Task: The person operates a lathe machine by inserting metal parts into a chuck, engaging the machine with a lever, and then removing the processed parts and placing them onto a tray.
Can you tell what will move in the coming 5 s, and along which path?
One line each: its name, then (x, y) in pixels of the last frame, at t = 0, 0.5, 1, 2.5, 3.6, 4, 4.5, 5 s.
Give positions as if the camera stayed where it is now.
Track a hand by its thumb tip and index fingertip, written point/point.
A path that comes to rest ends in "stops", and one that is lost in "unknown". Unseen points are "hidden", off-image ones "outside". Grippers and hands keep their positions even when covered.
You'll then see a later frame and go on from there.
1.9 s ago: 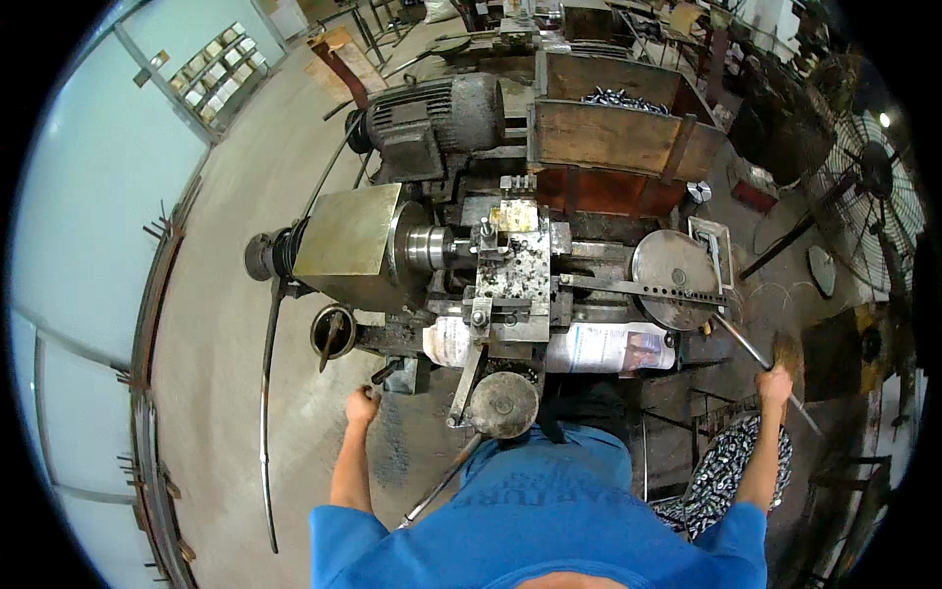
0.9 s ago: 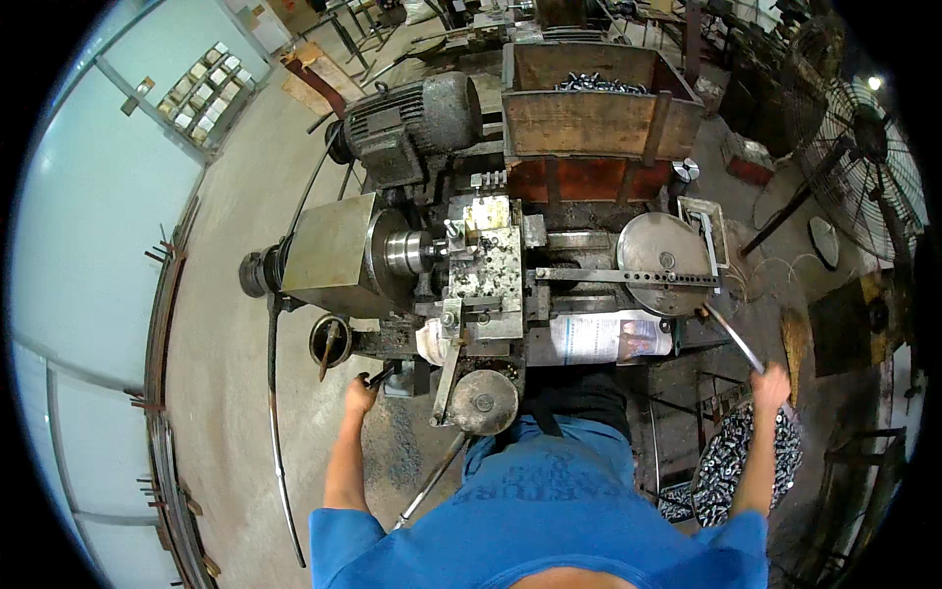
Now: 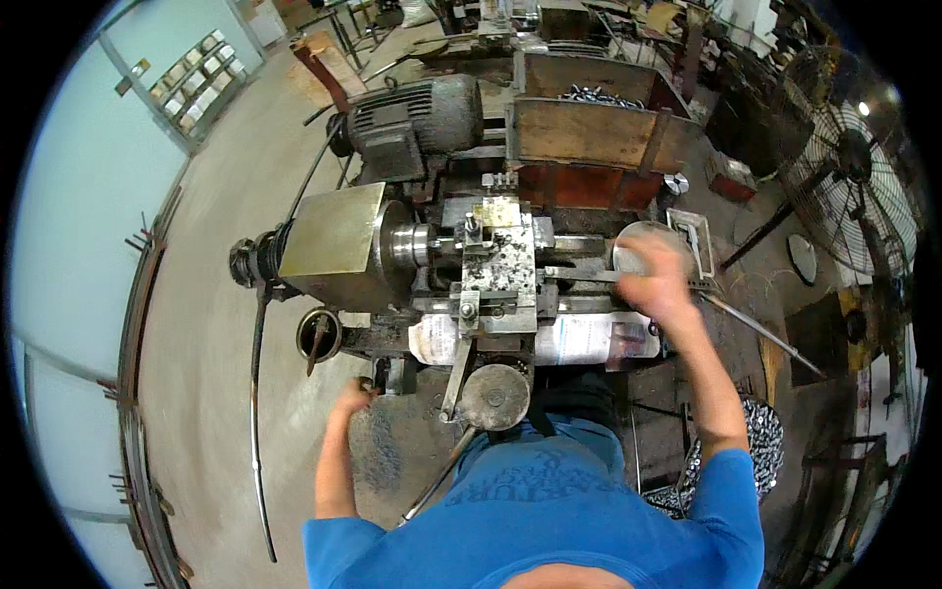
long curved chuck lever: (255, 412) (274, 412) (282, 396) (282, 392) (294, 416) (294, 414) (242, 409) (259, 417)
small metal cylindrical part: (445, 243) (435, 241) (524, 150) hidden hidden hidden hidden hidden
left hand: (374, 388)/(368, 382) (288, 404)/(272, 410) (302, 388)/(302, 390) (296, 386)/(298, 389) (310, 420)/(298, 423) (306, 420)/(296, 422) (240, 412)/(239, 413) (388, 386)/(379, 378)
right hand: (625, 284)/(622, 247) (446, 269)/(445, 261) (533, 178)/(534, 156) (741, 362)/(734, 345) (461, 271)/(461, 253) (443, 263)/(447, 255) (445, 266)/(446, 254) (634, 288)/(631, 271)

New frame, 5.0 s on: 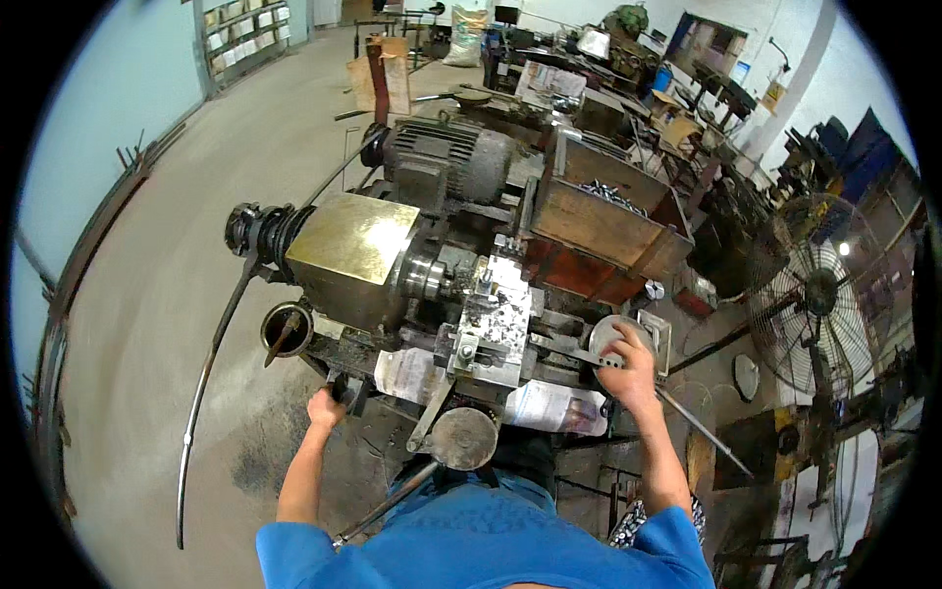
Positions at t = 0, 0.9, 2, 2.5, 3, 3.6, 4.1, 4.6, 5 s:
long steel feed lever: (706, 431) (656, 478) (703, 427) (703, 435) stops
long curved chuck lever: (199, 398) (199, 398) (199, 398) (199, 398) (199, 398) (242, 379) (248, 341) (255, 297) (255, 297)
lathe tool carriage: (496, 321) (472, 323) (477, 322) (501, 311) stops
small metal cylindrical part: (458, 284) (458, 284) (458, 284) (458, 284) (437, 280) (444, 283) (652, 176) hidden hidden
left hand: (336, 402)/(328, 392) (316, 455)/(311, 447) (329, 389)/(314, 379) (334, 398)/(323, 391) (198, 348)/(195, 341) (253, 390)/(243, 392) (253, 373)/(252, 373) (245, 371)/(244, 370) (244, 367)/(242, 365)
right hand: (608, 369)/(609, 354) (646, 490)/(660, 482) (677, 424)/(697, 407) (660, 399)/(673, 377) (449, 312)/(447, 301) (449, 307)/(453, 301) (597, 253)/(611, 214) (622, 487)/(633, 480) (635, 498)/(641, 494)

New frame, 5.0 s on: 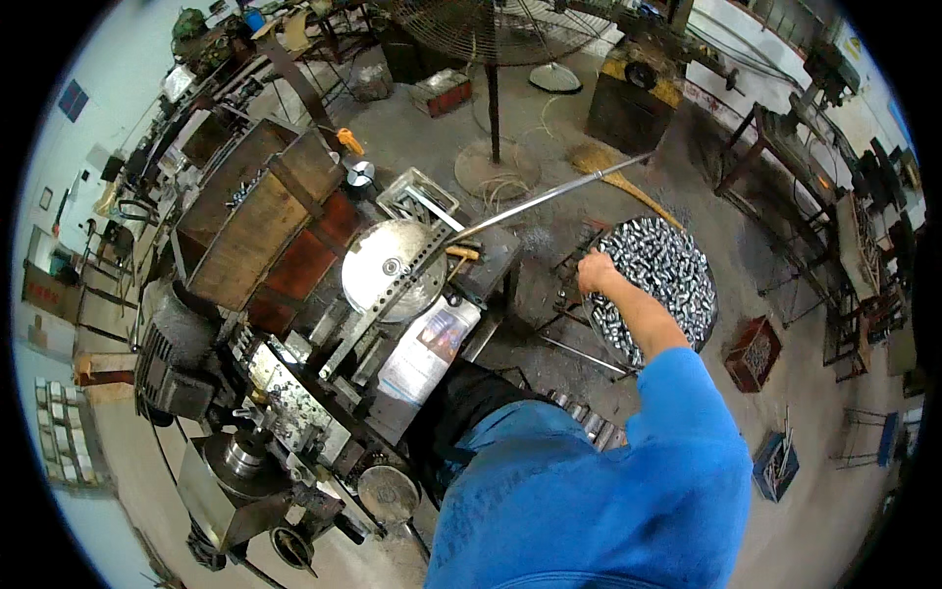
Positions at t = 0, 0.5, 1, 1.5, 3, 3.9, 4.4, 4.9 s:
long steel feed lever: (556, 191) (556, 191) (556, 191) (556, 191) (556, 191) (545, 194) (568, 291) (564, 271)
long curved chuck lever: (262, 574) (262, 574) (262, 574) (262, 574) outside outside stops
small black switch handle: (354, 528) (354, 528) (354, 528) (354, 528) (354, 528) (342, 543) stops
lathe tool carriage: (289, 398) (289, 398) (289, 398) (289, 398) (289, 398) (331, 374) (321, 395) (319, 404)
small metal cylindrical part: hidden hidden (583, 267) (580, 255) (253, 443) (260, 431) stops
left hand: outside outside outside outside outside (367, 543)/(358, 544) (408, 558)/(404, 557) (380, 551)/(375, 551)
right hand: (587, 287)/(588, 275) (591, 288)/(592, 275) (581, 289)/(587, 280) (575, 274)/(575, 259) (271, 453)/(265, 444) (553, 202)/(549, 186) (581, 306)/(587, 287) (577, 280)/(583, 264)

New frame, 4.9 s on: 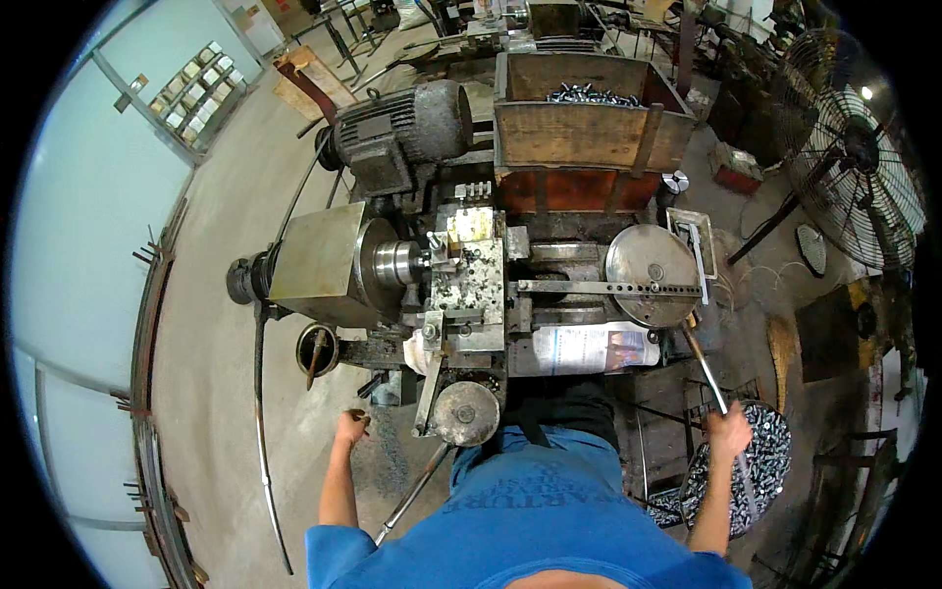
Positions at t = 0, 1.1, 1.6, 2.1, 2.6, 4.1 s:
long steel feed lever: (720, 401) (773, 339) stops
long curved chuck lever: (261, 430) (261, 430) (282, 415) (281, 390) (273, 365) (289, 438)
small metal cylindrical part: (424, 262) (424, 262) (405, 260) (568, 62) hidden hidden
left hand: (368, 416)/(362, 410) (335, 387)/(326, 378) (299, 418)/(284, 426) (296, 397)/(294, 398) (293, 395)/(294, 397) (307, 439)/(297, 438)
right hand: (719, 415)/(732, 410) (486, 282)/(474, 253) (421, 280)/(422, 271) (545, 151)/(550, 111) (721, 418)/(732, 411) (434, 281)/(436, 267)

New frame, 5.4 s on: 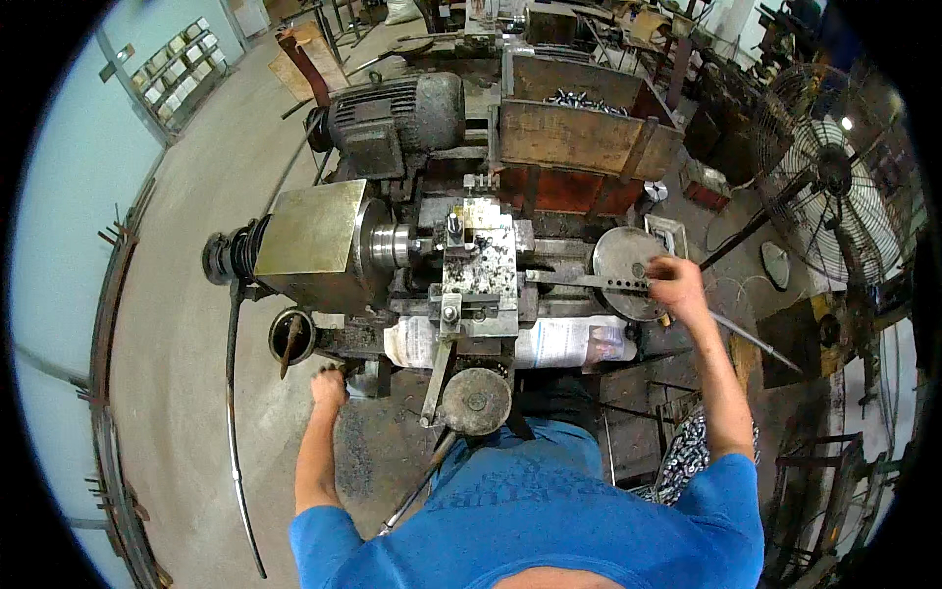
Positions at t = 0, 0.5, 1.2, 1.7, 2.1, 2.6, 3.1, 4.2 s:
long steel feed lever: (757, 342) (729, 355) (682, 405) (742, 333) stops
long curved chuck lever: (231, 420) (231, 420) (231, 420) (231, 420) (231, 420) (231, 420) (256, 405) (240, 338)
left hand: (345, 388)/(340, 379) (345, 425)/(339, 417) (372, 434)/(369, 428) (337, 377)/(324, 365) (365, 376)/(352, 387) (338, 388)/(327, 381) (275, 405)/(258, 412) (263, 394)/(263, 390)
right hand: (654, 287)/(650, 271) (723, 368)/(735, 354) (675, 428)/(689, 420) (727, 333)/(745, 311) (688, 355)/(702, 334) (503, 276)/(493, 245) (423, 277)/(421, 263) (680, 388)/(692, 379)

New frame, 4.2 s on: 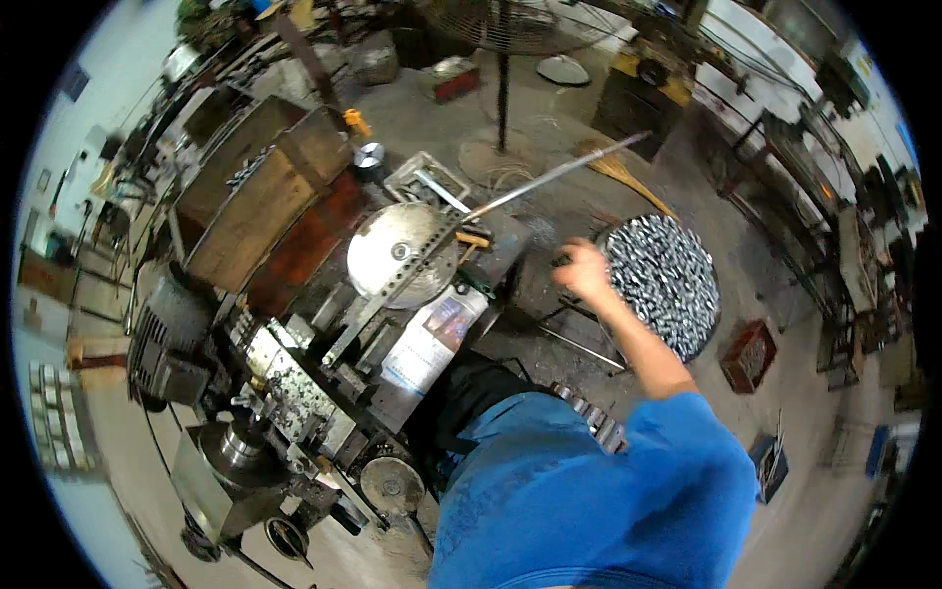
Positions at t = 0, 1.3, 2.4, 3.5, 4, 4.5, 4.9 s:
long curved chuck lever: (262, 571) outside (266, 575) stops
left hand: (312, 588)/(312, 583) outside (206, 238)/(205, 248) (190, 251)/(186, 261) (193, 259)/(194, 267) (163, 280)/(160, 285) (195, 573)/(194, 564)
right hand: (556, 276)/(561, 256) (606, 253)/(616, 245) (318, 102)/(309, 110) (292, 108)/(296, 101) (292, 111)/(294, 105) (381, 127)/(366, 105) (652, 228)/(650, 225)

